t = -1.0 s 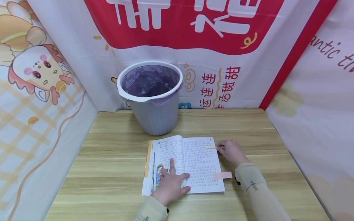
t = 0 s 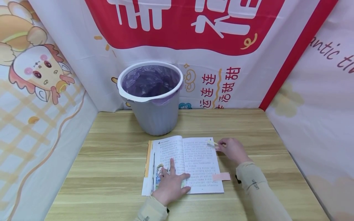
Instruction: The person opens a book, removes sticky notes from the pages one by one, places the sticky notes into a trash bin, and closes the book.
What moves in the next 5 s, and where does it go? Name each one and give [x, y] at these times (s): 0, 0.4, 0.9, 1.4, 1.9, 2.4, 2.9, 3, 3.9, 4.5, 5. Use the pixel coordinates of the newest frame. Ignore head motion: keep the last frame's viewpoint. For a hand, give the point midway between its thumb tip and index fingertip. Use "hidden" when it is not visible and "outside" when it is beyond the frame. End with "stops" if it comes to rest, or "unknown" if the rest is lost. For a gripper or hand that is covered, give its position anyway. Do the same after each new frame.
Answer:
narrow yellow sticky note: [213, 143] [216, 138] [217, 132] [216, 128] [215, 119] [207, 104] [196, 83] [193, 81] [159, 78] [157, 87] hidden
right hand: [215, 145] [219, 141] [220, 136] [220, 132] [219, 124] [212, 108] [200, 89] [197, 88] [164, 80] [160, 82] [167, 78]

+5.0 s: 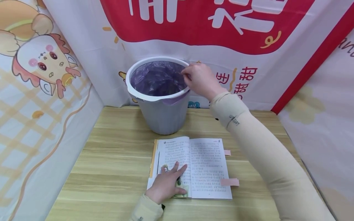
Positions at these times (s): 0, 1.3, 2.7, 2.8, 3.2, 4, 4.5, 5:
right hand: [180, 76] [234, 155] [228, 179] stops

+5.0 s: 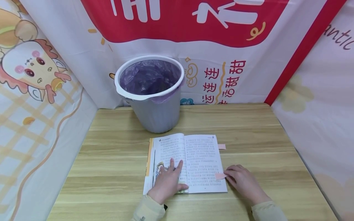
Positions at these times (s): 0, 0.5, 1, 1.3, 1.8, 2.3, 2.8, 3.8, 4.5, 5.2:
narrow pink sticky note: [221, 176] [221, 175] [223, 170] [224, 162] [228, 139] [213, 102] [177, 75] [153, 76] hidden hidden
right hand: [222, 174] [222, 174] [224, 171] [227, 164] [228, 141] [215, 105] [181, 78] [157, 77] [205, 110] [223, 172]

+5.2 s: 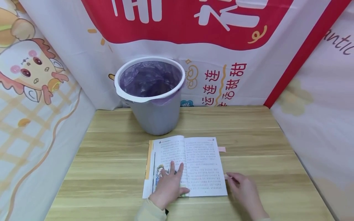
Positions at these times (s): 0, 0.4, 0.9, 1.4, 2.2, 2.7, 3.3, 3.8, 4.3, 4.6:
left hand: [183, 176] [184, 176] [184, 176] [184, 176] [183, 176] [182, 176] [174, 174] [157, 168] [142, 156] [150, 157]
right hand: [224, 175] [222, 182] [217, 181] [218, 177] [217, 174] [208, 175] [188, 179] [178, 185] [174, 187] [172, 187]

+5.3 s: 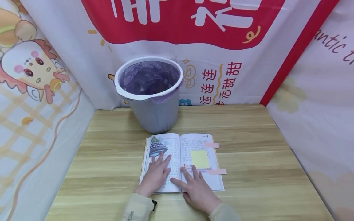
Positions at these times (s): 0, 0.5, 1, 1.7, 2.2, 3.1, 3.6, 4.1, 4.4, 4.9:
square yellow sticky note: [200, 159] [200, 159] [199, 157] [198, 151] [199, 149] [208, 144] [212, 129] [205, 91] [190, 73] [170, 66]
left hand: [168, 162] [181, 170] [186, 177] unknown
right hand: [175, 185] [188, 172] [195, 163] [199, 156] [201, 152] [209, 145] [215, 133] [210, 97] [195, 80] [174, 69]

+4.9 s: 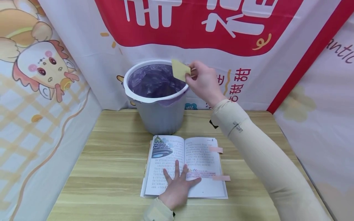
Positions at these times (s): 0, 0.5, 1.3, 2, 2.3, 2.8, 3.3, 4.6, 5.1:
square yellow sticky note: [181, 71] [169, 73] hidden hidden hidden hidden hidden hidden hidden
right hand: [184, 73] [172, 77] [195, 87] [226, 152] [231, 168] [229, 177] [227, 178] [219, 179] [219, 177]

